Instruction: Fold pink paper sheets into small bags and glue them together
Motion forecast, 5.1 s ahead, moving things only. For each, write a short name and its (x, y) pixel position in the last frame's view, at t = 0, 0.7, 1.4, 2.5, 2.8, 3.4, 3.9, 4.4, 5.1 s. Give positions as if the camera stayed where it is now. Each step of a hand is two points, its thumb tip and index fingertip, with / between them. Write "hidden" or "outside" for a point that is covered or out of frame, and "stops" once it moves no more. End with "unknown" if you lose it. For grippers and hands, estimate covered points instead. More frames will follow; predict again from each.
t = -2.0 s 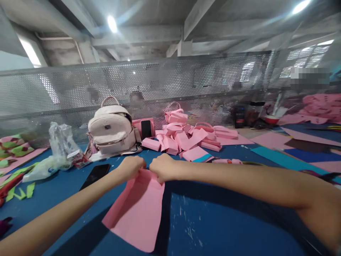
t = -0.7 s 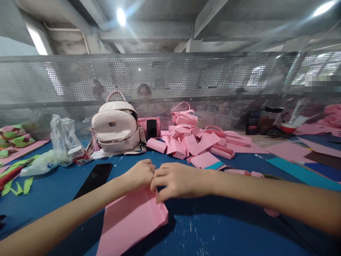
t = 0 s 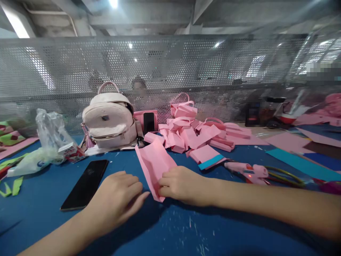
pink paper sheet: (155, 165) (146, 152) (141, 158) (139, 153) (136, 153) (143, 151) (140, 169) (143, 167) (145, 172)
left hand: (146, 190)/(137, 201) (143, 176)/(138, 175) (140, 183)/(137, 183) (142, 181)/(145, 185) (139, 181)/(144, 184) (142, 179)/(146, 183) (132, 183)/(141, 170) (141, 190)/(143, 187) (144, 191)/(139, 188)
right hand: (165, 192)/(164, 194) (146, 172)/(150, 176) (141, 180)/(139, 186) (144, 178)/(140, 181) (140, 177)/(135, 181) (153, 169)/(152, 172) (153, 186)/(148, 184) (158, 189)/(157, 183) (163, 192)/(157, 181)

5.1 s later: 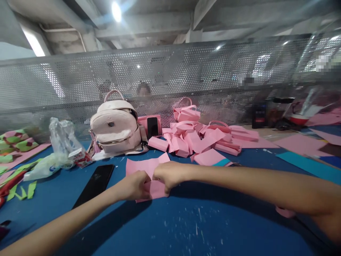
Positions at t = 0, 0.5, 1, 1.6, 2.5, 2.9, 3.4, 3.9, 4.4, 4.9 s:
pink paper sheet: (149, 176) (149, 175) (149, 178) (148, 179) (150, 169) (150, 170) (160, 165) (167, 233) (164, 230) (163, 232)
right hand: (168, 197)/(161, 186) (159, 199)/(159, 186) (159, 199)/(157, 185) (167, 195)/(164, 184) (170, 204)/(162, 197) (172, 207)/(164, 199) (176, 187)/(167, 190) (161, 197)/(160, 182) (166, 186)/(167, 187) (165, 180)/(160, 182)

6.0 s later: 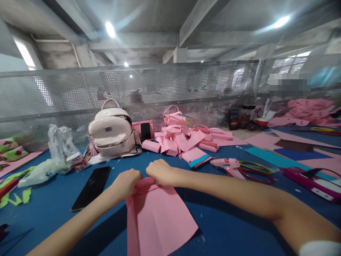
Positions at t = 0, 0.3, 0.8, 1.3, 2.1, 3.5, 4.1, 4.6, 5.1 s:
pink paper sheet: (157, 217) (156, 217) (155, 216) (157, 209) (160, 208) (158, 213) (165, 209) (155, 217) (158, 223)
left hand: (130, 185)/(137, 185) (132, 185)/(138, 185) (130, 186)/(134, 186) (129, 185)/(134, 185) (137, 177)/(135, 186) (140, 178)/(142, 184) (135, 178)/(138, 187) (131, 186)/(134, 190) (131, 192)/(136, 192)
right hand: (160, 180)/(155, 179) (157, 181)/(153, 180) (155, 182)/(153, 181) (158, 175)/(156, 177) (156, 170)/(154, 175) (150, 174)/(147, 176) (154, 169)/(152, 173) (156, 177)/(155, 180) (162, 189)/(159, 189)

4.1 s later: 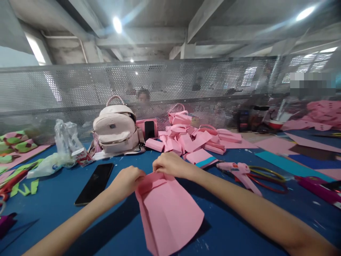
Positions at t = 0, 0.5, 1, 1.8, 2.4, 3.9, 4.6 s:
pink paper sheet: (167, 212) (157, 219) (160, 225) stops
left hand: (138, 177)/(140, 187) (133, 185)/(136, 189) (133, 191)/(138, 191) (136, 193)/(137, 192) (138, 189)/(136, 193) (132, 191)/(135, 192) (132, 195)/(135, 196)
right hand: (157, 169)/(155, 173) (159, 177)/(158, 180) (165, 190)/(162, 190) (164, 198)/(153, 186) (158, 190)/(156, 188) (162, 187)/(159, 187) (165, 188)/(158, 190)

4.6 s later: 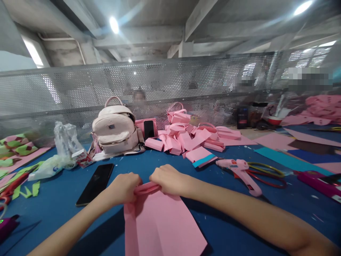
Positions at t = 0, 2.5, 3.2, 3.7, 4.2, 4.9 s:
pink paper sheet: (161, 222) (176, 206) (174, 209) (174, 209) (174, 208) (173, 205)
pink hot glue gun: (237, 167) (212, 162) (168, 185) (170, 181) (172, 177) (166, 188)
left hand: (132, 194)/(135, 195) (148, 189)/(143, 196) (145, 191)/(138, 199) (144, 191)/(139, 201) (145, 191)/(141, 200) (147, 194)/(139, 202)
right hand: (165, 186)/(158, 188) (212, 173)/(220, 187) (172, 193)/(176, 199) (173, 189)/(180, 197) (174, 182)/(185, 193) (172, 197)/(178, 204)

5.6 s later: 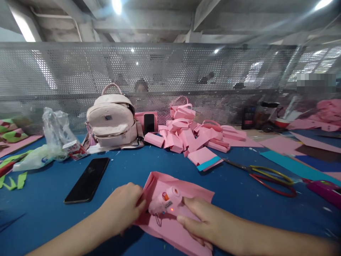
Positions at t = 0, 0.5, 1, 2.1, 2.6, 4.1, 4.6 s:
pink paper sheet: (173, 213) (174, 214) (174, 214) (174, 214) (172, 212) (160, 210) (166, 209)
pink hot glue gun: (168, 202) (167, 211) (165, 211) (169, 199) (172, 185) (242, 168) hidden
left hand: (143, 196)/(137, 209) (143, 199)/(139, 212) (143, 199)/(139, 213) (137, 199)/(137, 211) (139, 198)/(137, 209) (133, 183)/(124, 192) (139, 180)/(137, 186)
right hand: (176, 217)/(183, 223) (178, 226)/(182, 231) (175, 224)/(178, 230) (178, 212)/(178, 215) (178, 197)/(167, 191) (248, 157)/(247, 186) unknown

